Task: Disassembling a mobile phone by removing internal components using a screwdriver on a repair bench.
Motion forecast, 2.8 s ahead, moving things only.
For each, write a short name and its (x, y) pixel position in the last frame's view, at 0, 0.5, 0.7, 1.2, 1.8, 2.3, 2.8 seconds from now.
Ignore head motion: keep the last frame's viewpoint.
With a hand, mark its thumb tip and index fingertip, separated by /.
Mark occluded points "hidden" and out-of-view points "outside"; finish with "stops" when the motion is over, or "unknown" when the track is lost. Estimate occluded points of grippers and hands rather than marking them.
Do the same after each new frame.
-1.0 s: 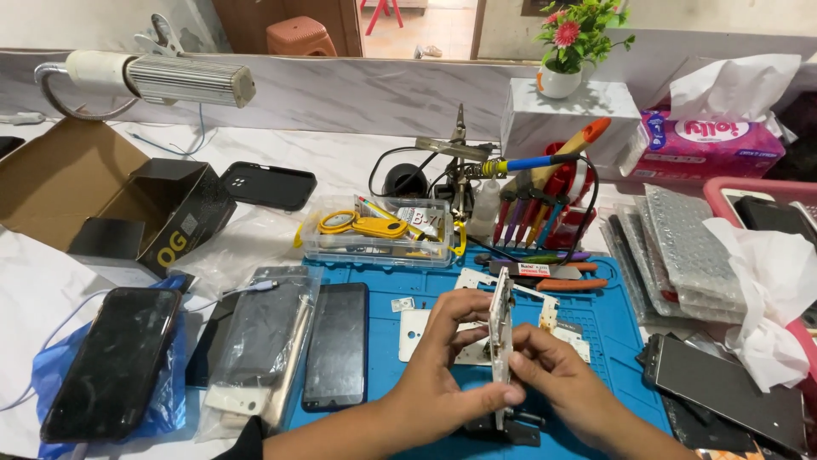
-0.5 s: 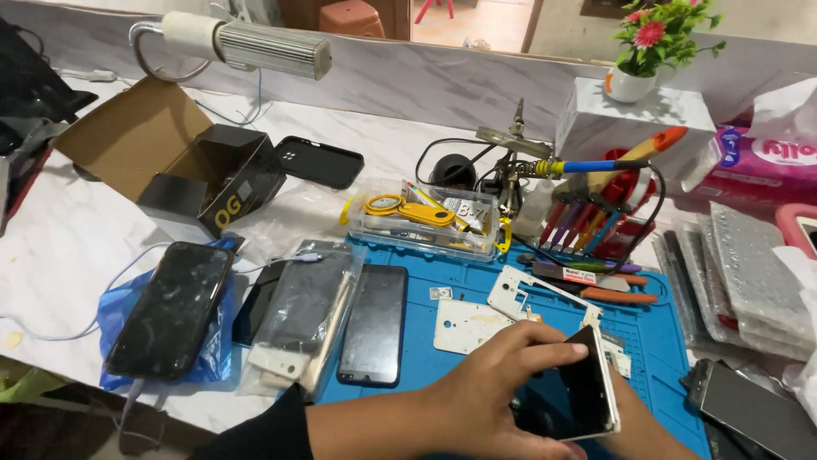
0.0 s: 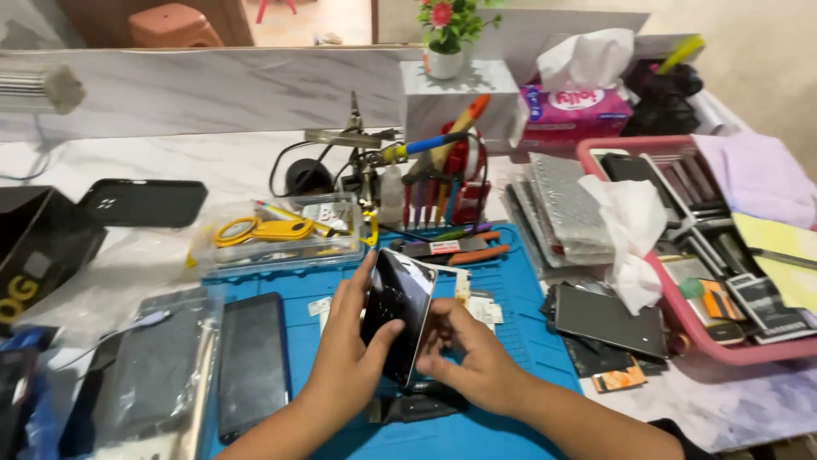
white-edged phone display assembly: (398, 314) (458, 303) (552, 314) (567, 308) (498, 350) stops
left hand: (398, 317)/(374, 250) (400, 334)/(411, 287) (339, 298)/(349, 264) (299, 281)/(311, 257) (331, 314)/(339, 289) (344, 329)/(346, 303) (362, 336)/(365, 335)
right hand: (417, 358)/(416, 319) (502, 284)/(481, 263) (595, 285)/(585, 257) (577, 319)/(608, 284) (484, 358)/(477, 317) (427, 347)/(421, 320) (409, 347)/(405, 326)

